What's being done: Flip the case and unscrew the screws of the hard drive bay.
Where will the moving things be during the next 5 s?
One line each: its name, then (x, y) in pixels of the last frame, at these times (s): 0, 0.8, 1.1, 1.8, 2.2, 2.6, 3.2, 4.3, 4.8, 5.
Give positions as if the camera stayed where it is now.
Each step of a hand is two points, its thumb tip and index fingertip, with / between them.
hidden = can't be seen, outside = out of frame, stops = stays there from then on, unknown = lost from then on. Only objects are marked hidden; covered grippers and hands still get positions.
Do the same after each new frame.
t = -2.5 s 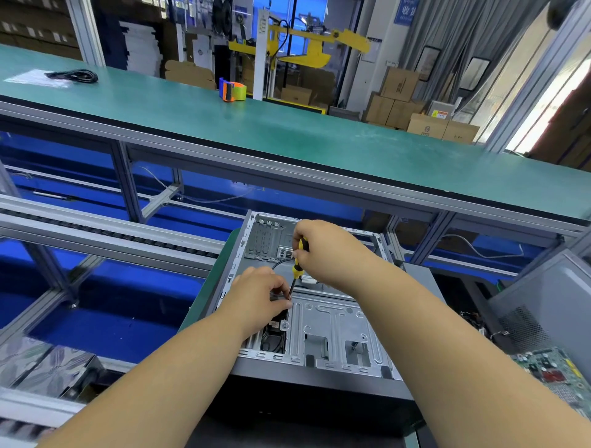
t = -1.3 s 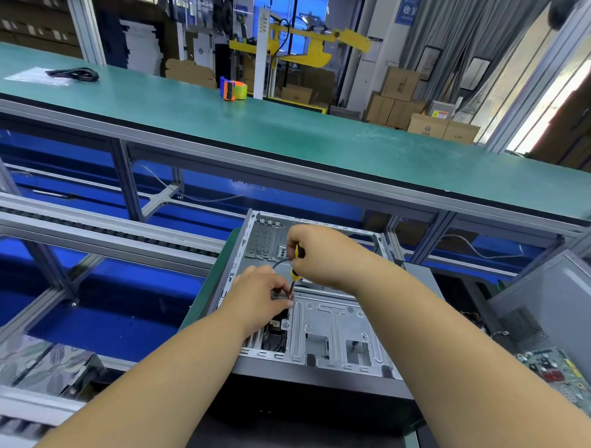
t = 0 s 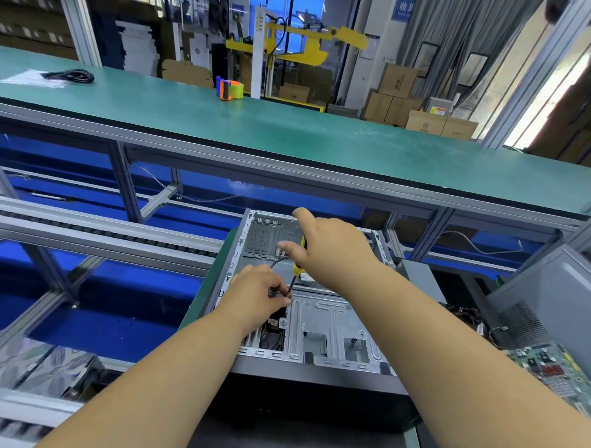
yellow and black screwdriver: (298, 267) (295, 269) (299, 267) (294, 267) (298, 265) (300, 265) (348, 267) (582, 388) (512, 403) (512, 402)
left hand: (294, 298)/(288, 297) (294, 296)/(290, 294) (293, 296)/(289, 295) (293, 297)/(290, 294) (293, 297)/(290, 293) (294, 296)/(287, 295) (300, 279)/(300, 282) (534, 400)/(544, 393) (540, 419)/(537, 383) (535, 414)/(531, 383)
right hand: (279, 240)/(300, 221) (289, 246)/(285, 247) (281, 235)/(307, 242) (290, 241)/(289, 239) (287, 240)/(302, 239) (295, 247)/(303, 237) (372, 250)/(374, 257) (543, 399)/(539, 392) (495, 425)/(497, 415) (494, 419)/(494, 409)

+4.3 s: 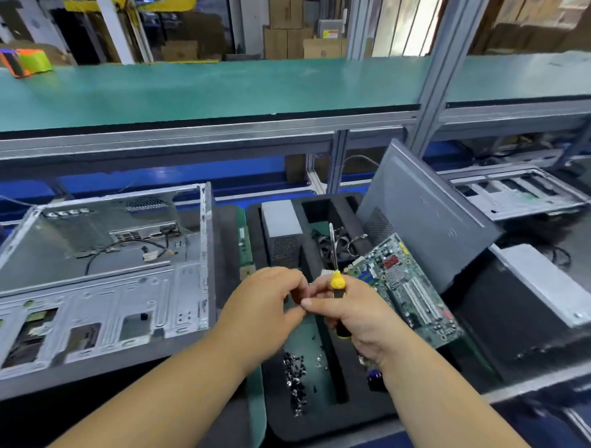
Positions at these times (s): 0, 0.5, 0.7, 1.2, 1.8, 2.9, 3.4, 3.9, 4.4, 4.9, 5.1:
yellow and black screwdriver: (338, 282) (333, 310) (335, 308) (294, 264) (165, 279) (132, 257) (71, 270) (49, 273) (27, 273) stops
open computer case: (106, 291) (106, 291) (106, 291) (106, 291) (99, 298) (99, 286) (92, 290) stops
left hand: (305, 308)/(306, 300) (317, 323)/(316, 290) (309, 321)/(309, 292) (182, 303)/(182, 281) outside (30, 305)/outside (80, 310)/(69, 281) (79, 312)/(74, 306) (86, 302)/(70, 306) (86, 303)/(71, 309) (87, 303)/(66, 310)
right hand: (301, 307)/(305, 299) (320, 335)/(318, 326) (321, 330)/(318, 321) (280, 278)/(275, 279) (156, 287)/(167, 299) (125, 264)/(129, 251) (70, 261)/(72, 259) (28, 254)/(63, 254) (19, 262)/(5, 239) (29, 216)/(6, 238) (21, 221)/(8, 241)

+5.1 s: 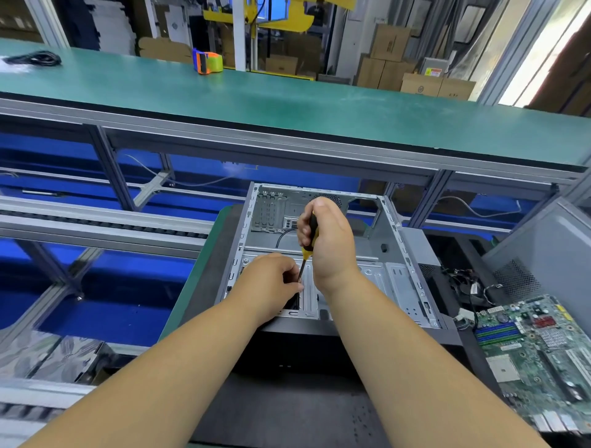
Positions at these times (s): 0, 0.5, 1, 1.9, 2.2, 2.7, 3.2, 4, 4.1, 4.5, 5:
right hand: (314, 207)/(307, 221) (293, 220)/(294, 234) (299, 202)/(294, 214) (300, 205)/(300, 217) (309, 199)/(298, 214) (300, 206)/(294, 224) (295, 204)/(298, 219) (298, 202)/(294, 220) (306, 199)/(296, 218) (306, 198)/(279, 218) (311, 199)/(307, 219)

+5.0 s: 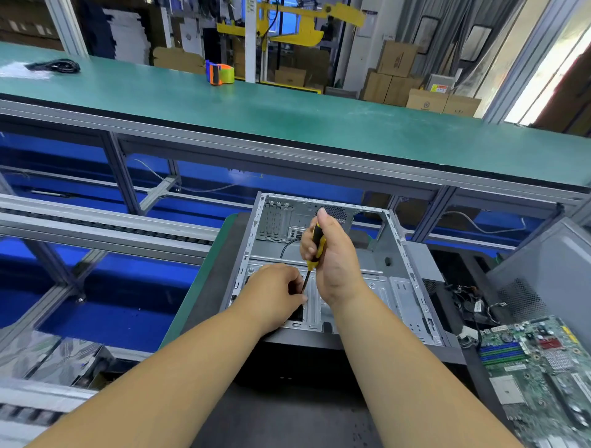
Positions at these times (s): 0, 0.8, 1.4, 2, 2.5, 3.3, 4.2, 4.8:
right hand: (319, 211)/(315, 232) (326, 209)/(306, 234) (321, 207)/(308, 231) (320, 214)/(308, 226) (324, 210)/(299, 228) (324, 214)/(315, 225) (317, 216)/(308, 229) (323, 207)/(310, 226)

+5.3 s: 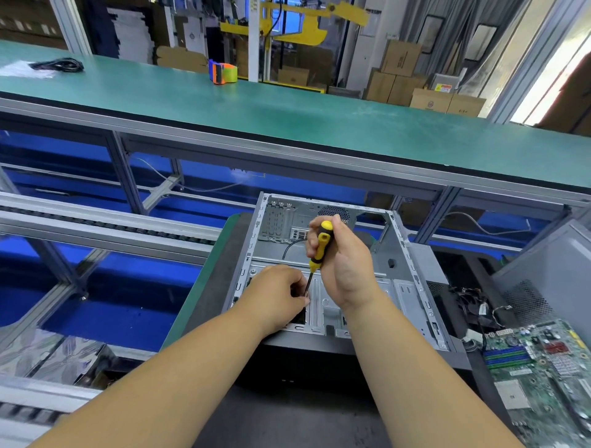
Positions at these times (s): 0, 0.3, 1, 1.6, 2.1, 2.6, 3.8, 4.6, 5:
right hand: (330, 216)/(310, 227) (340, 211)/(320, 225) (321, 219)/(307, 225) (327, 216)/(320, 228) (327, 216)/(305, 226) (327, 209)/(311, 228) (329, 212)/(316, 229) (328, 219)/(313, 226) (346, 215)/(313, 232)

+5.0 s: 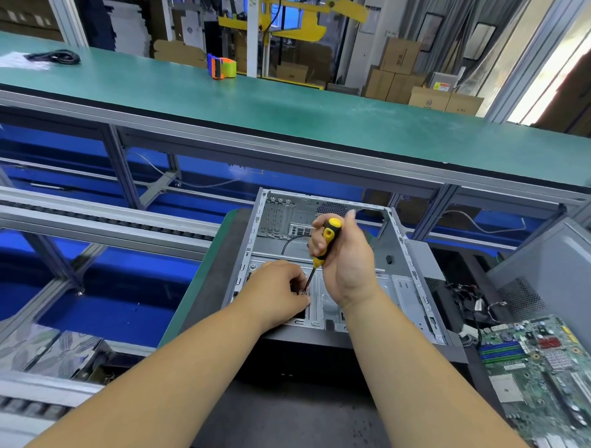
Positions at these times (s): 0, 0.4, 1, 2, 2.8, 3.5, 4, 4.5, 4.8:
yellow and black screwdriver: (319, 260) (317, 261) (319, 257) (457, 256) (542, 324) (480, 352) (518, 340) (545, 295) (490, 283)
left hand: (309, 295)/(301, 291) (306, 296)/(304, 288) (302, 294)/(306, 288) (363, 270)/(378, 272) (500, 322)/(513, 316) (453, 310)/(469, 311) (472, 325)/(491, 325) (442, 335)/(458, 324) (392, 316)/(404, 306)
right hand: (346, 210)/(314, 227) (311, 238)/(318, 234) (323, 245)/(310, 230) (466, 227)/(455, 217) (508, 326)/(514, 325) (470, 372)/(473, 370) (504, 337)/(499, 346) (544, 295)/(543, 291) (495, 287)/(490, 277)

